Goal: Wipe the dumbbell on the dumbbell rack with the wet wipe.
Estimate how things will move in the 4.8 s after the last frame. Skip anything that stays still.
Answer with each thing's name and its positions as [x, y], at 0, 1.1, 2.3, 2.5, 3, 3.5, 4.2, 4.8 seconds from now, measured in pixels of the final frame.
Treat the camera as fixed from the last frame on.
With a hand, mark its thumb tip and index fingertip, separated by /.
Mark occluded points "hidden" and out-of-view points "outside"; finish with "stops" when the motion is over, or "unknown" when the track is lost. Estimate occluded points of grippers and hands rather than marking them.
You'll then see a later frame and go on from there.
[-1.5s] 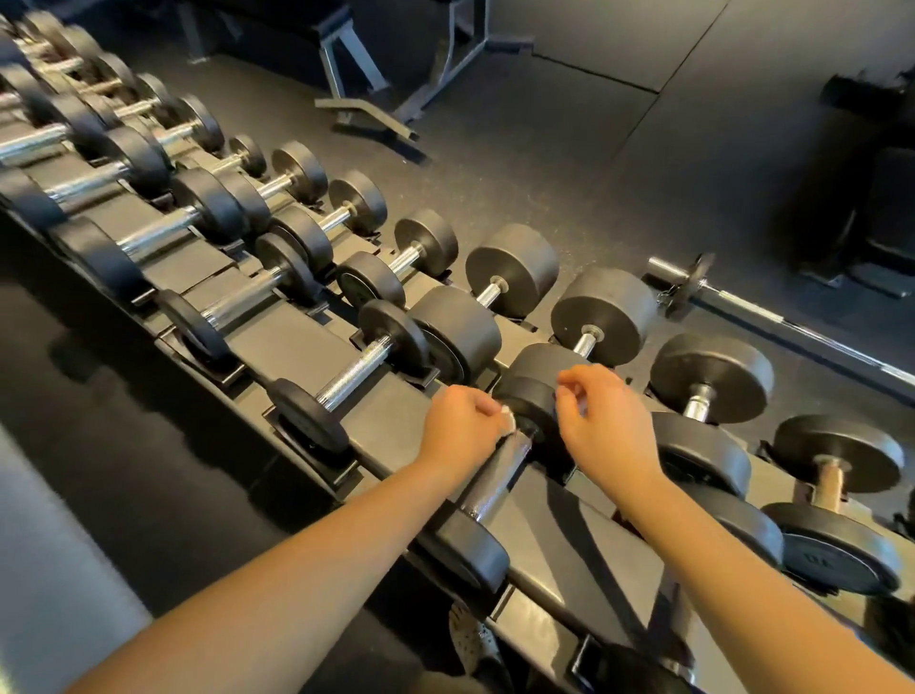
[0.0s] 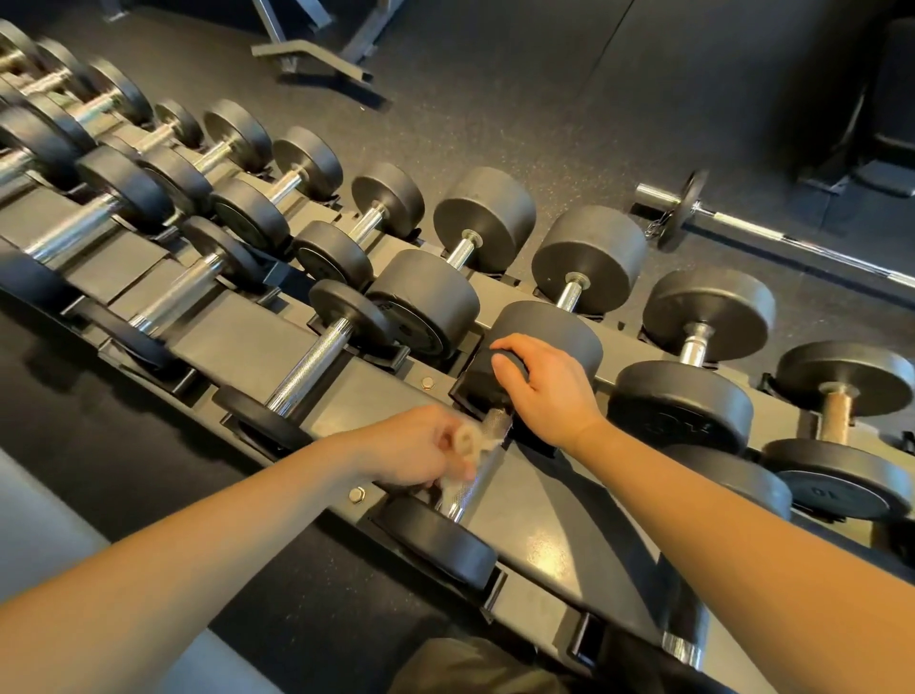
crumpled white wet wipe: [469, 442] [476, 470] [489, 431] [490, 425] hidden hidden hidden [407, 481]
left hand: [480, 471]/[470, 471] [478, 473]/[458, 479] [484, 441]/[483, 439] [484, 407]/[493, 413] [477, 407]/[483, 421] [432, 491]/[438, 504] [462, 513]/[438, 501] [420, 489]/[414, 473]
right hand: [498, 354]/[490, 347] [502, 350]/[489, 356] [564, 394]/[567, 363] [522, 391]/[523, 349] [516, 396]/[524, 354] [514, 398]/[526, 353] [513, 398]/[525, 356] [413, 484]/[396, 488]

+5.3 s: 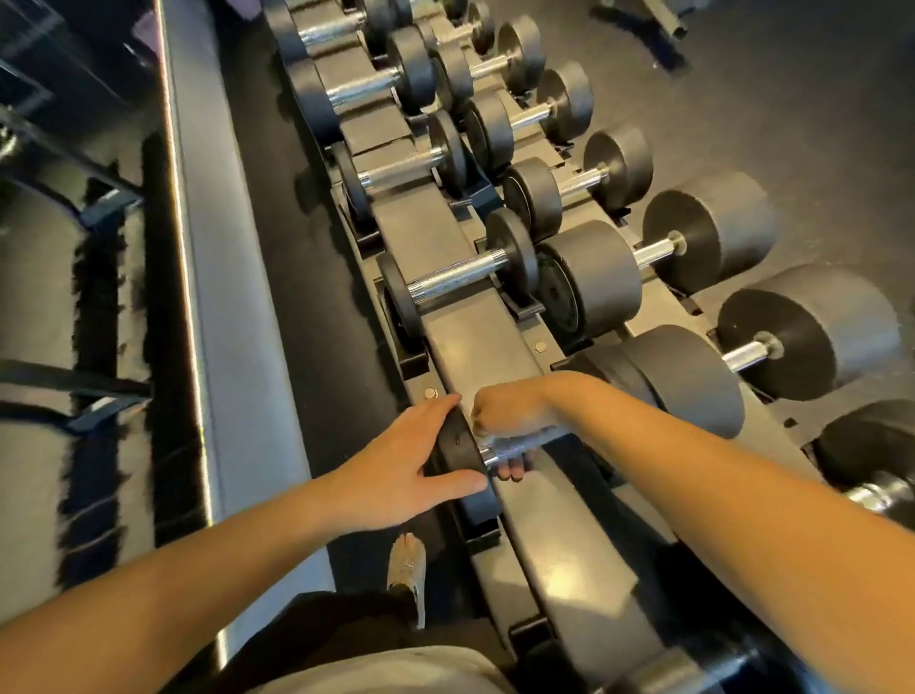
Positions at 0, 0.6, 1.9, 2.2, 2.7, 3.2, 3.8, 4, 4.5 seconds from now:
crumpled white wet wipe: hidden hidden [439, 216] [479, 235] [487, 246] [496, 254] [503, 262] [499, 258] [488, 267]
left hand: [484, 477]/[477, 403] [486, 469]/[471, 395] [438, 225]/[435, 223] [472, 237]/[476, 237] [495, 244]/[494, 243] [498, 241]/[496, 252] [508, 254]/[500, 253] [492, 244]/[483, 260] [489, 256]/[484, 258]
right hand: [476, 434]/[496, 460] [509, 474]/[488, 452] [547, 260]/[531, 269] [524, 216]/[510, 225] [530, 225]/[507, 244] stops

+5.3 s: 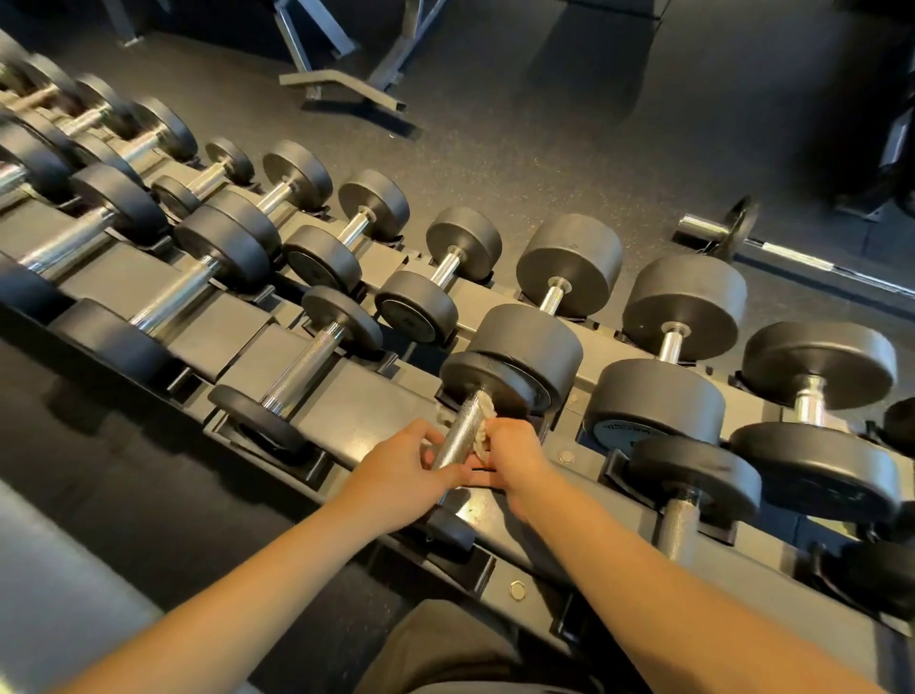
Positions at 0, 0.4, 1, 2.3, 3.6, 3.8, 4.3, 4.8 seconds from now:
crumpled white wet wipe: [483, 426] [483, 416] hidden [440, 494] [463, 463] [469, 503] [462, 433] [470, 417]
left hand: [471, 466]/[452, 441] [487, 511]/[407, 440] [496, 537]/[400, 453] [497, 525]/[399, 450] [500, 528]/[413, 460] [496, 525]/[410, 457] [468, 513]/[396, 461] [434, 498]/[389, 464]
right hand: [487, 431]/[466, 430] [499, 399]/[501, 436] [443, 491]/[468, 494] [482, 520]/[458, 513] [467, 444]/[461, 438] [465, 502]/[459, 503] [464, 438]/[461, 440] [477, 414]/[471, 407]

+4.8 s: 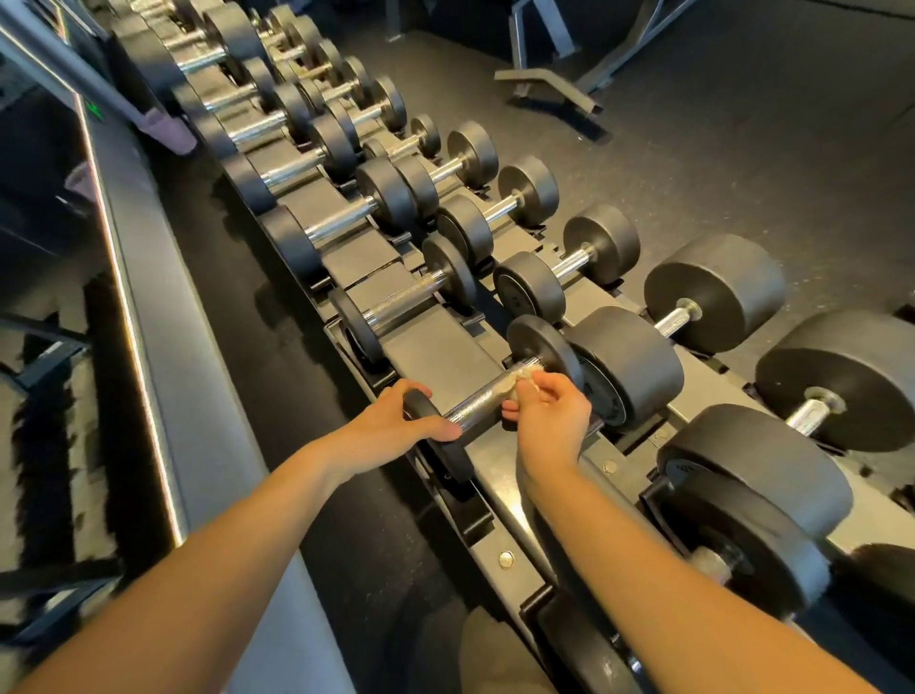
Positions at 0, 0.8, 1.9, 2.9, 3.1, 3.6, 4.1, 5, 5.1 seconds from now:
crumpled white wet wipe: [519, 382] [507, 409] [484, 407] [386, 283] [419, 261] [431, 283] [442, 303] [435, 275] [418, 286]
left hand: [453, 428]/[434, 395] [454, 428]/[436, 392] [482, 467]/[436, 384] [380, 271]/[379, 263] [420, 257]/[421, 250] [429, 269]/[436, 284] [443, 295]/[449, 289] [438, 270]/[436, 269] [422, 282]/[419, 279]
right hand: [526, 382]/[523, 374] [510, 417]/[497, 406] [489, 430]/[487, 421] [463, 251]/[450, 255] [461, 231]/[453, 235] [465, 255]/[448, 262] stops

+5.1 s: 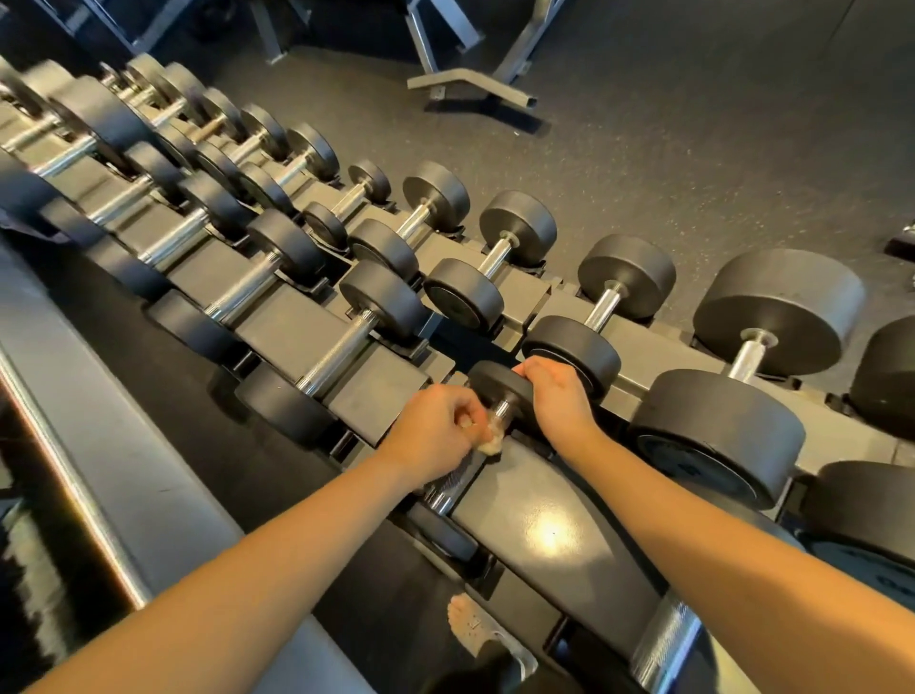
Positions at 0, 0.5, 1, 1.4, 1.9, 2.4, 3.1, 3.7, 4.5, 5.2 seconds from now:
crumpled white wet wipe: [489, 438] [478, 416] [513, 414] [497, 417] [461, 470] [427, 464] [468, 450] [451, 478] [479, 456] [374, 382]
left hand: [490, 429]/[489, 431] [479, 414]/[487, 412] [510, 400]/[508, 407] [467, 421]/[480, 408] [465, 534]/[399, 428] [480, 549]/[402, 441] [467, 531]/[395, 434] [442, 515]/[393, 434] [453, 534]/[401, 440] [382, 365]/[392, 363]
right hand: [525, 365]/[504, 383] [525, 364]/[505, 383] [544, 388]/[540, 409] [506, 410]/[486, 419] [467, 463]/[467, 480] [441, 454]/[437, 437] [469, 452]/[462, 452] [454, 494]/[443, 486] [486, 466]/[471, 463] [383, 378]/[384, 374]

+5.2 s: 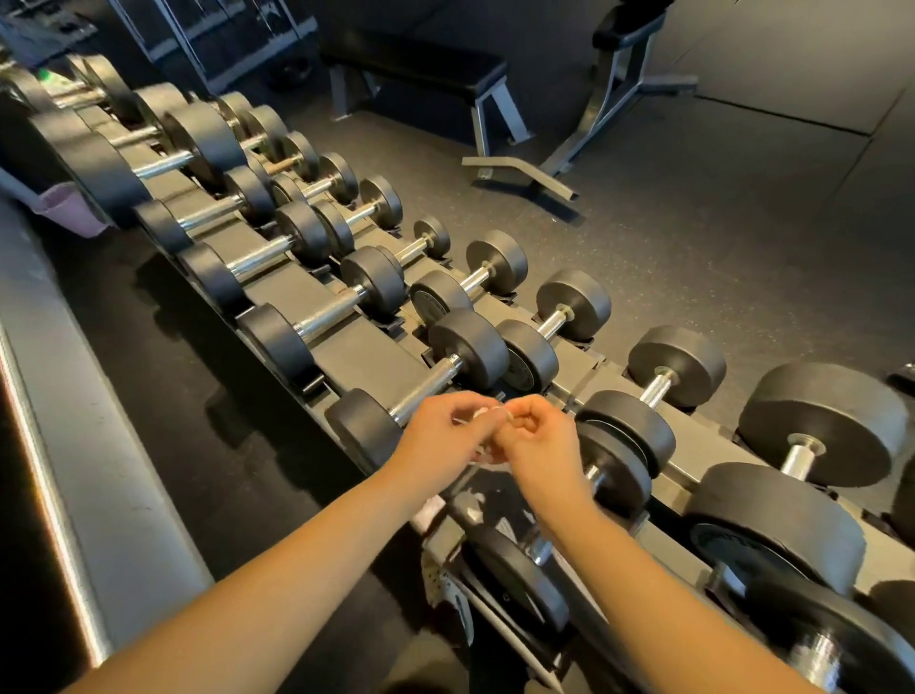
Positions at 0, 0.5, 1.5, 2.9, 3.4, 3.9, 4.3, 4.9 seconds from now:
crumpled white wet wipe: [488, 425] [431, 344] [451, 359] [452, 360] [441, 372] [401, 389] [388, 404] hidden
left hand: [503, 409]/[510, 409] [436, 337]/[429, 335] [459, 358]/[453, 364] [443, 357]/[455, 361] [381, 375]/[383, 372] [360, 378]/[371, 382] [361, 381]/[369, 392] [355, 380]/[368, 390]
right hand: [494, 422]/[495, 418] [501, 316]/[492, 315] [490, 321]/[482, 322] [445, 367]/[438, 368] [443, 372]/[437, 388] [408, 385]/[403, 386] [393, 404]/[385, 402] [423, 380]/[418, 374]

